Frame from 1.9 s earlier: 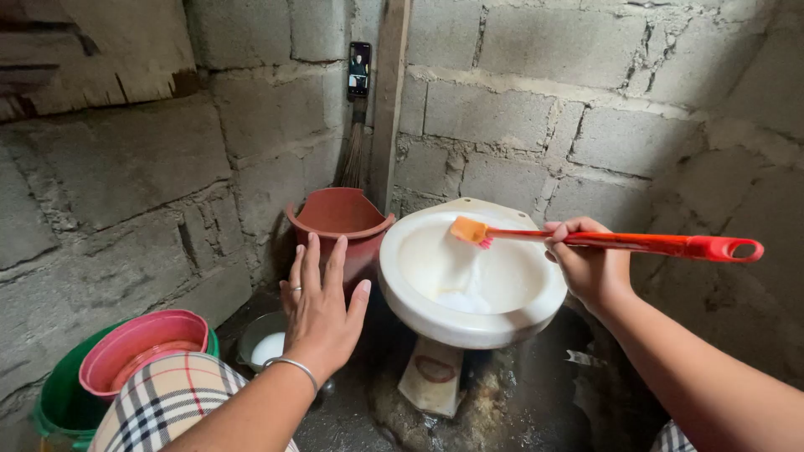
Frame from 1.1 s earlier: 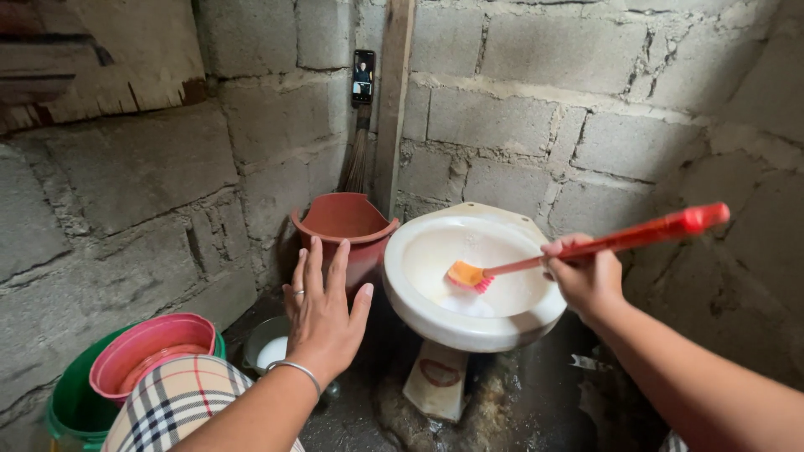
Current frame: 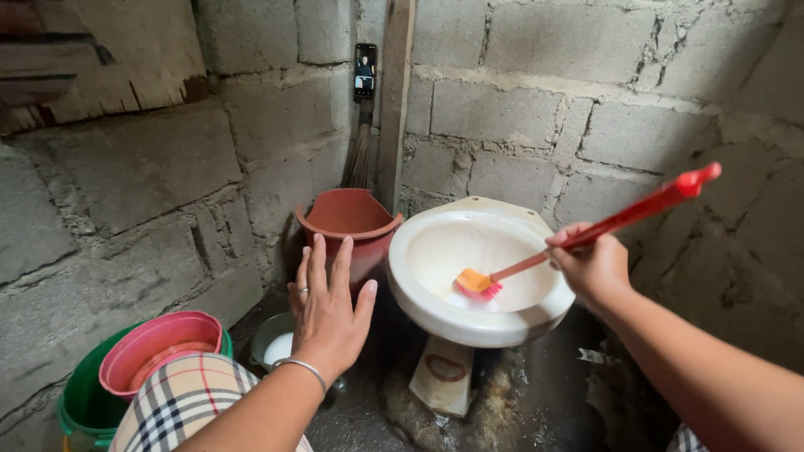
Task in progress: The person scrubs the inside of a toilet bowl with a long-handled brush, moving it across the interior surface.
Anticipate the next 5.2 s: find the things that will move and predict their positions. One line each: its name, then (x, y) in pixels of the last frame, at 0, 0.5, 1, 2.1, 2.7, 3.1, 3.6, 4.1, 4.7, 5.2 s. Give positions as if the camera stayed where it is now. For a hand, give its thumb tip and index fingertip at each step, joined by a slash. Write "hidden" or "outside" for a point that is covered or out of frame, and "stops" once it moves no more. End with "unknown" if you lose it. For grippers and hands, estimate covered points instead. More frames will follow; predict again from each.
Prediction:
red long-handled toilet brush: (593, 231) (584, 234) (575, 223) (590, 224) (584, 228) (616, 182) (607, 249) (636, 177) (625, 185) (640, 168)
right hand: (552, 252)/(555, 250) (543, 255)/(549, 253) (530, 240)/(537, 238) (546, 242)/(552, 237) (543, 249)/(551, 245) (570, 197)/(579, 198) (556, 245)/(563, 249) (586, 198)/(592, 196) (580, 202)/(589, 202) (594, 194)/(602, 192)

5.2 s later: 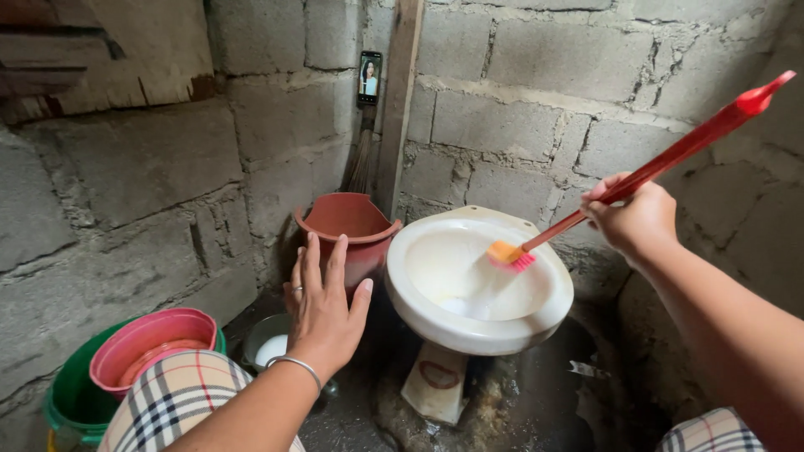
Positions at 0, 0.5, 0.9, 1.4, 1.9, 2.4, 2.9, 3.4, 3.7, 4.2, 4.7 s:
red long-handled toilet brush: (632, 182) (617, 188) (595, 221) (594, 227) (571, 217) (548, 240) (539, 270) (552, 249) (540, 271) (553, 243) (567, 245)
right hand: (587, 206)/(595, 204) (577, 206)/(579, 208) (561, 242)/(571, 243) (556, 250)/(563, 248) (512, 218)/(526, 215) (497, 246)/(516, 252) (491, 273)/(483, 278) (503, 248)/(494, 254) (492, 269)/(485, 279) (504, 240)/(496, 247) (534, 234)/(516, 250)

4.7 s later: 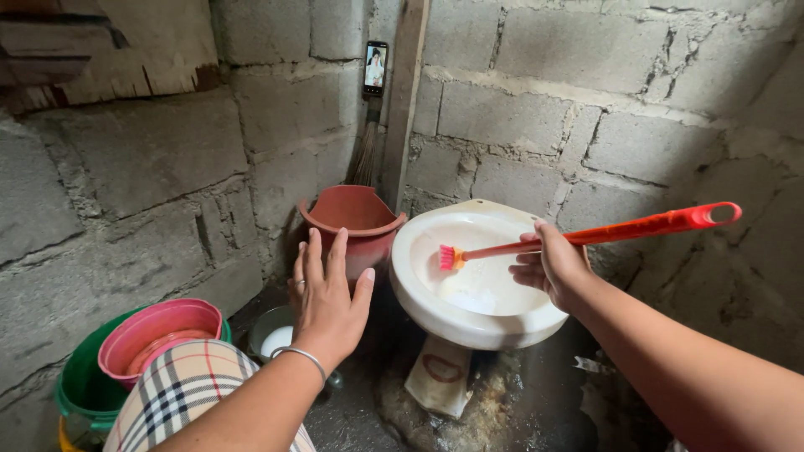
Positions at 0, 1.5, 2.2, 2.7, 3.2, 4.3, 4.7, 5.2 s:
red long-handled toilet brush: (575, 239) (576, 270) (593, 259) (588, 268) (584, 261) (542, 288) (541, 292) (552, 268)
right hand: (542, 227)/(523, 243) (532, 258)/(516, 269) (553, 251)/(535, 262) (540, 273)/(531, 278) (530, 254)/(514, 259) (489, 298)/(487, 308) (487, 302)/(487, 310) (497, 283)/(488, 290)

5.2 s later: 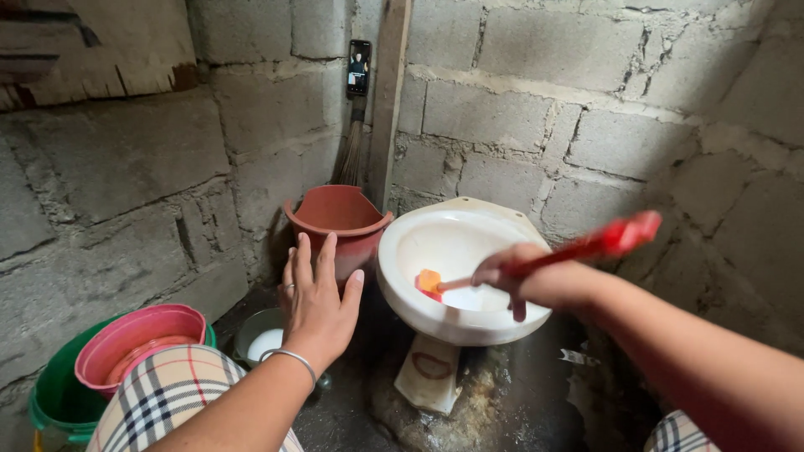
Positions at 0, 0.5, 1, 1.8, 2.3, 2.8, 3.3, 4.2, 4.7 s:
red long-handled toilet brush: (535, 264) (553, 233) (542, 229) (534, 228) (564, 201) (592, 214) (597, 229) (605, 211) (611, 182)
right hand: (481, 279)/(474, 286) (489, 251)/(481, 259) (482, 232)/(475, 237) (477, 235)/(470, 240) (522, 214)/(522, 215) (598, 165)/(572, 226) (584, 185)/(582, 235) (595, 169)/(589, 223) (615, 145)/(602, 184)

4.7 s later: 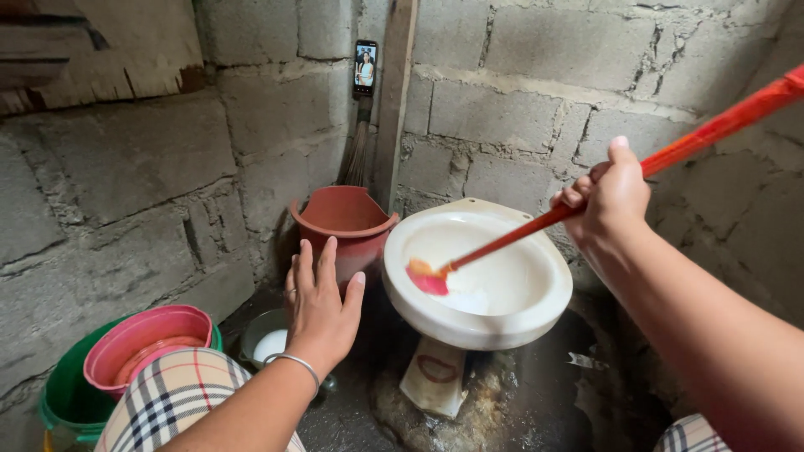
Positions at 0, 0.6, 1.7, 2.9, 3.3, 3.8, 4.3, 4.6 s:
red long-handled toilet brush: (618, 180) (586, 159) (627, 187) (590, 221) (596, 208) (556, 222) (604, 227) (596, 237)
right hand: (622, 142)/(608, 181) (546, 131)/(573, 169) (594, 159)/(615, 199) (554, 199)/(560, 233) (557, 186)/(577, 220) (513, 207)/(539, 237) (568, 197)/(584, 233) (578, 196)/(575, 237)

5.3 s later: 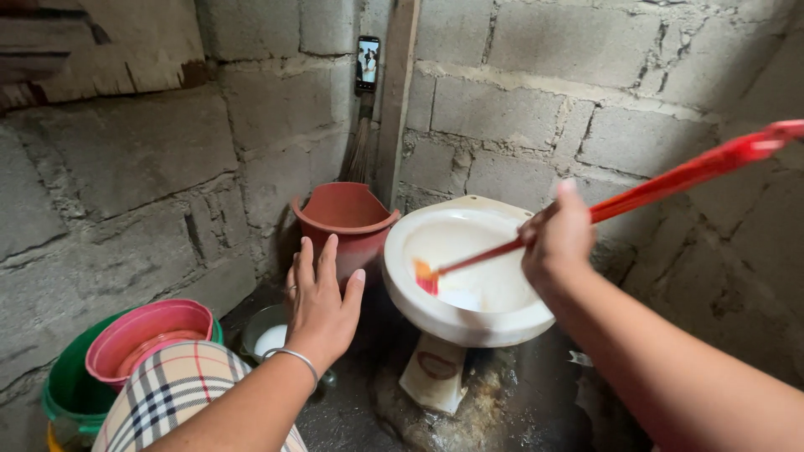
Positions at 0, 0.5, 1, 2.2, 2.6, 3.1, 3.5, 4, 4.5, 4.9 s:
red long-handled toilet brush: (588, 216) (597, 220) (596, 231) (638, 202) (637, 180) (627, 167) (620, 169) (611, 167) (644, 185) (650, 184)
right hand: (569, 184)/(557, 213) (582, 179)/(576, 219) (569, 197)/(563, 233) (613, 162)/(625, 205) (604, 143)/(622, 186) (574, 140)/(602, 183) (571, 144)/(597, 185) (579, 145)/(594, 179) (639, 145)/(620, 189) (650, 140)/(630, 181)

